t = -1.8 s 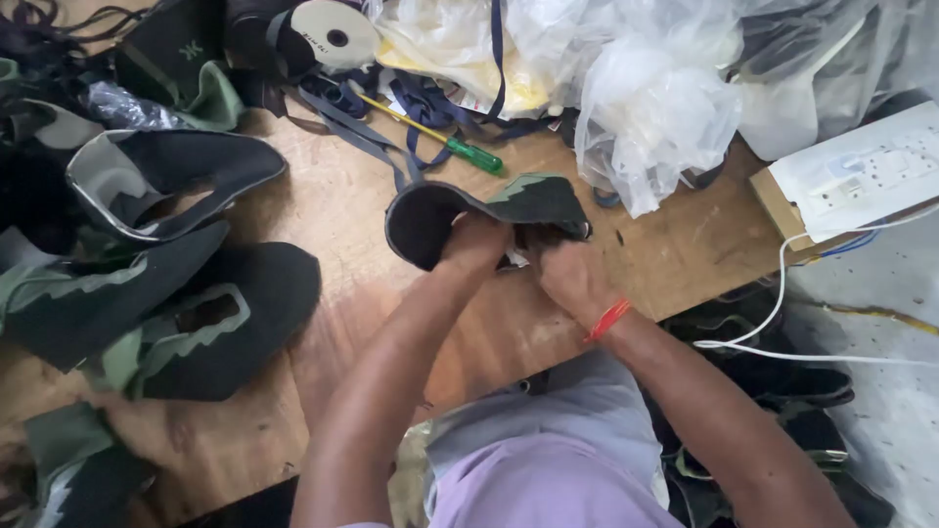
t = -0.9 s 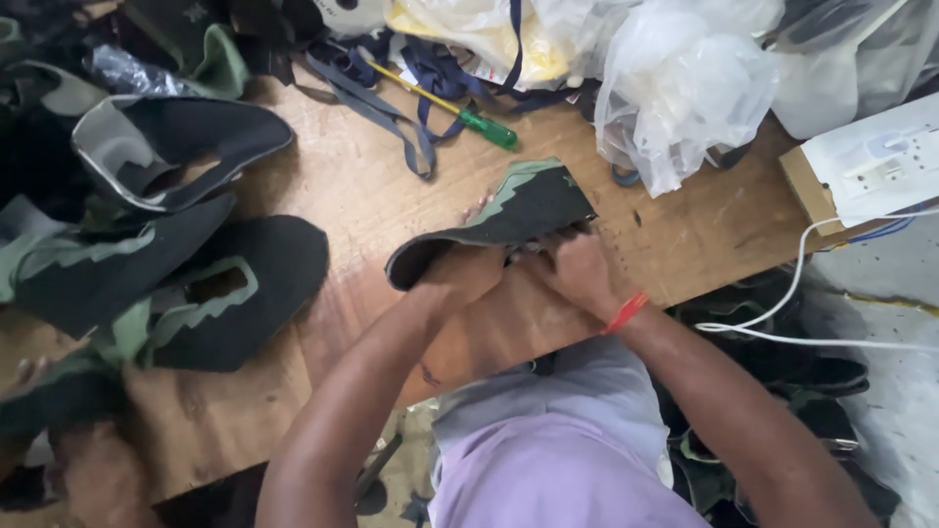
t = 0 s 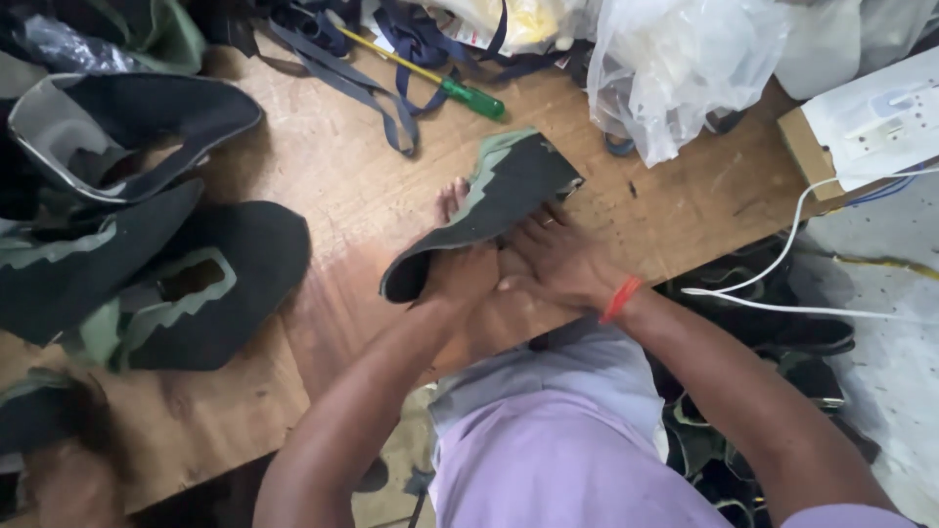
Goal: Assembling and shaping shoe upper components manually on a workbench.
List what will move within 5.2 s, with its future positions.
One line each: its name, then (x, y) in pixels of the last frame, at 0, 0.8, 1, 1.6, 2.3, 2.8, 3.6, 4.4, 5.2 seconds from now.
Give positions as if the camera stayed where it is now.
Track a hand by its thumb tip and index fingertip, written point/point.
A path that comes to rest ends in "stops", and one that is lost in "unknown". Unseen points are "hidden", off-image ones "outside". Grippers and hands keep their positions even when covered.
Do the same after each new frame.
black and green shoe upper: (491, 205) (508, 195) (509, 199) (489, 208) (542, 200) (558, 194) (547, 201) (556, 199) (555, 193)
left hand: (483, 236)/(477, 192) (503, 248)/(506, 215) (516, 271)/(524, 242) (526, 252)/(527, 229) (516, 224)/(506, 195) (502, 216)/(498, 202) (499, 238)/(496, 228) (495, 223)/(484, 221) (503, 233)/(481, 231)
right hand: (505, 285)/(513, 228) (528, 205)/(521, 188) (520, 208)/(517, 194) (576, 179)/(545, 147) (493, 291)/(482, 269) (527, 209)/(525, 200) (526, 222)/(514, 210) (535, 225)/(536, 194) (541, 218)/(541, 208)

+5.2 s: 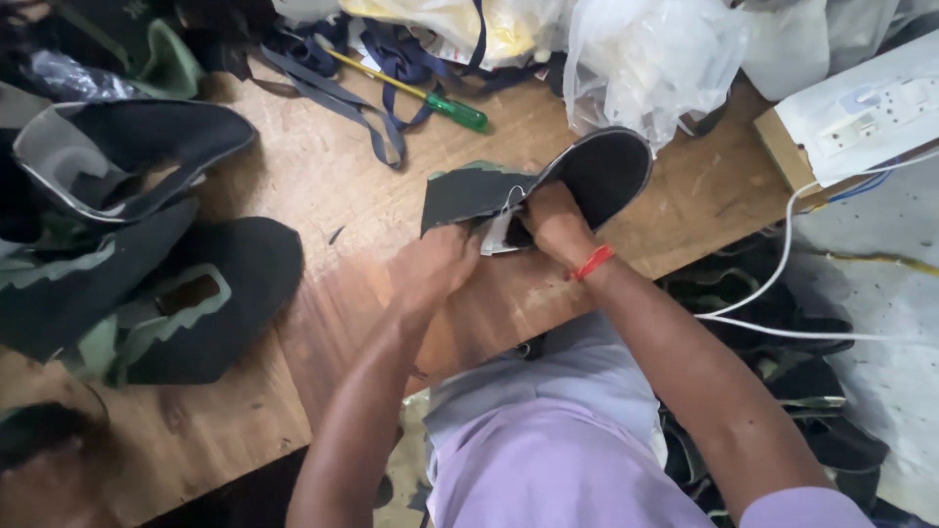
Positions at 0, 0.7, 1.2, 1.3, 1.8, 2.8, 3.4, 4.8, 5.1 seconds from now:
black and green shoe upper: (536, 188) (537, 196) (546, 201) (546, 204) (558, 190) (539, 207) (492, 215) hidden hidden
left hand: (483, 226)/(463, 226) (484, 255)/(496, 227) (482, 291)/(507, 232) (503, 278)/(505, 226) (553, 284)/(530, 218) (491, 245)/(482, 191) (440, 261)/(415, 196) (319, 173)/(292, 142) (116, 215)/(72, 236)
right hand: (525, 214)/(525, 205) (539, 215)/(522, 193) (565, 263)/(518, 191) (548, 260)/(515, 197) (559, 221)/(531, 206) (496, 263)/(470, 248) (498, 239)/(471, 220) unknown

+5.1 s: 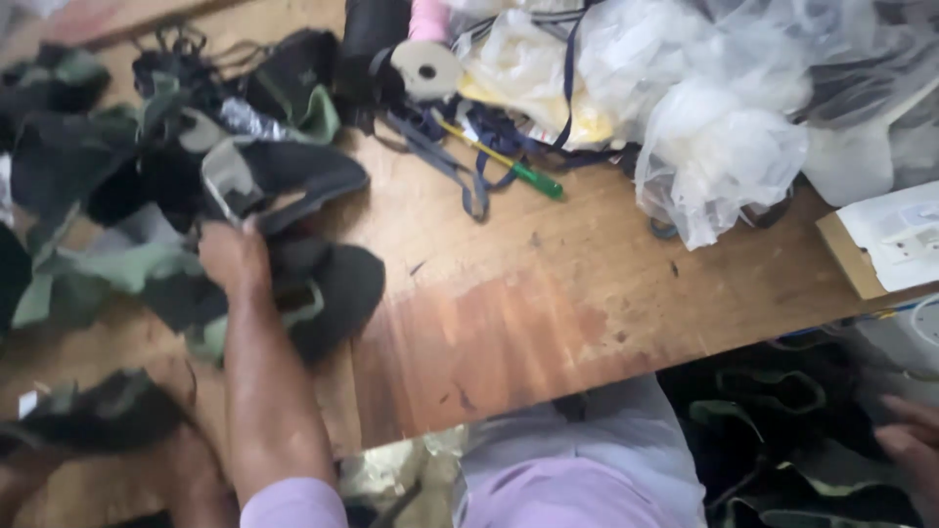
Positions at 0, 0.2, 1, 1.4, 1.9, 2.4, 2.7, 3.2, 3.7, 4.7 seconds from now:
black and green shoe upper with grey-white heel lining: (279, 180) (291, 184) (592, 305) (578, 378) (604, 352) (581, 244) (538, 249) (554, 214) (581, 230) (577, 212)
left hand: (254, 219)/(220, 229) (231, 218)/(219, 228) (487, 289)/(497, 277) (555, 293)/(533, 232) (506, 262)/(501, 193) (570, 306)/(583, 305) (543, 298)/(549, 285) (529, 270)/(531, 248) (542, 277)/(546, 263) (573, 289)/(569, 256)
right hand: (898, 432)/(898, 410) (823, 411)/(821, 382) (649, 315)/(622, 264) (627, 346)/(577, 322) (655, 331)/(605, 303) (625, 261)/(604, 247) (600, 288)/(612, 293) (561, 262)/(569, 249) (587, 264)/(590, 264) (564, 248)/(576, 245)

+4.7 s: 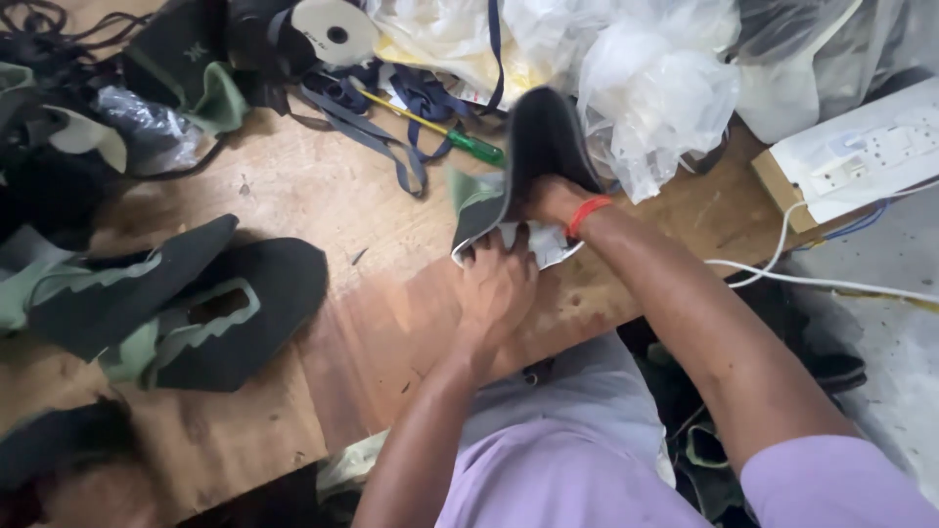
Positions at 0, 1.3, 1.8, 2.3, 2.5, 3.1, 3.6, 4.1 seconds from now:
black and green shoe upper with grey-white heel lining: (525, 176) (524, 201) (499, 195) (523, 223) (511, 219) (529, 199) (526, 238) (525, 210)
left hand: (533, 258)/(524, 224) (516, 253)/(515, 238) (476, 216)/(480, 205) (533, 219)/(529, 204) (544, 221)/(540, 198) (544, 220)/(544, 193) (509, 264)/(517, 237) (512, 238)/(519, 220)
right hand: (516, 214)/(527, 209) (519, 228)/(516, 225) (540, 259)/(516, 237) (527, 237)/(514, 212) (527, 240)/(517, 228) (544, 229)/(543, 221) (526, 243)/(519, 225) (548, 238)/(538, 204)

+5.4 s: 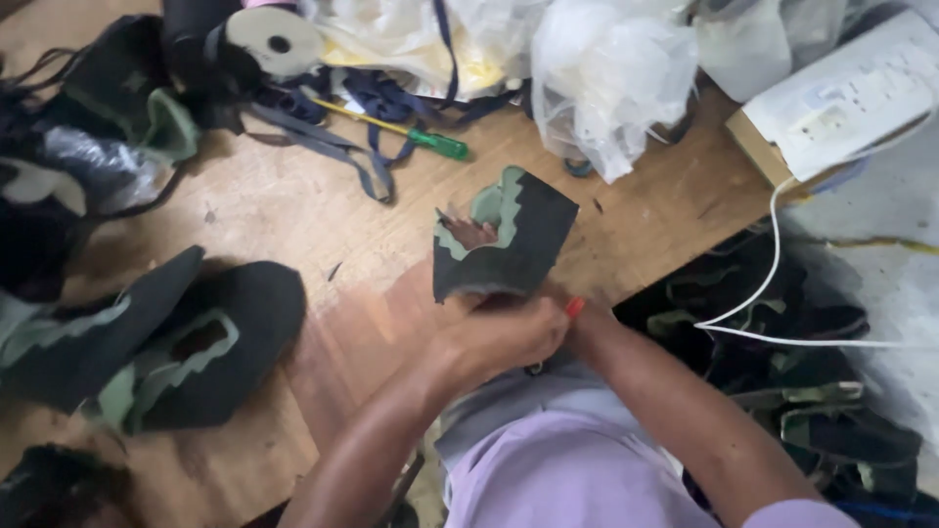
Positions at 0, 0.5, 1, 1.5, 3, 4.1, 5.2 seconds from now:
black and green shoe upper with grey-white heel lining: (502, 242) (423, 249) (446, 258) (462, 242) (456, 253) (451, 257) (514, 236)
left hand: (486, 251)/(488, 237) (448, 261)/(438, 246) (465, 258)/(460, 231) (482, 240)/(480, 207) (453, 275)/(449, 253) (519, 283)/(521, 249) (463, 265)/(454, 233)
right hand: (492, 284)/(463, 259) (466, 252)/(463, 238) (499, 254)/(475, 232) (507, 238)/(499, 223) (476, 326)/(481, 263) (485, 230)/(460, 208) (504, 248)/(485, 222)

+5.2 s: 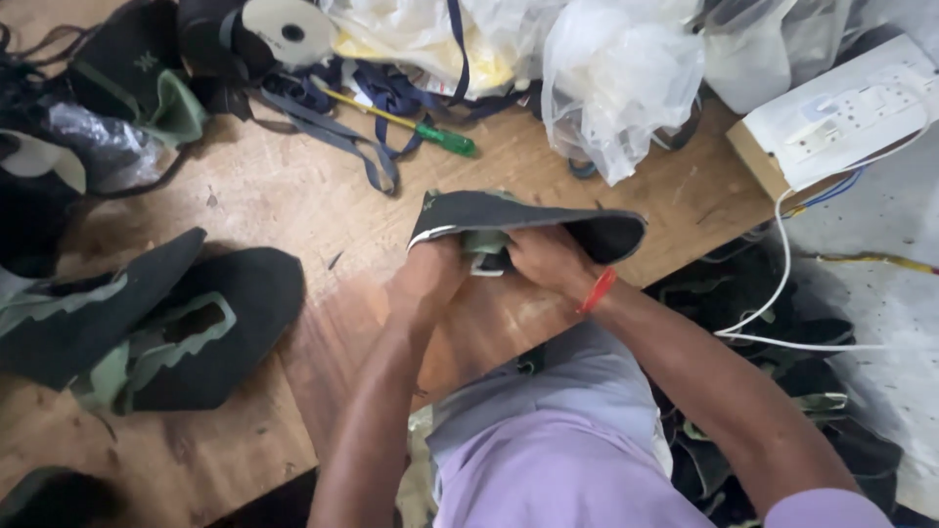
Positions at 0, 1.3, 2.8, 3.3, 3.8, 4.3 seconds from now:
black and green shoe upper with grey-white heel lining: (521, 223) (526, 213) (539, 214) (539, 228) (543, 218) (546, 228)
left hand: (470, 249)/(461, 217) (481, 247)/(473, 232) (491, 283)/(504, 246) (516, 309)/(506, 248) (545, 312)/(526, 247) (540, 340)/(519, 265)
right hand: (510, 235)/(491, 209) (501, 216)/(496, 192) (537, 240)/(514, 216) (544, 254)/(519, 228) (542, 258)/(512, 237) (540, 244)/(527, 226)

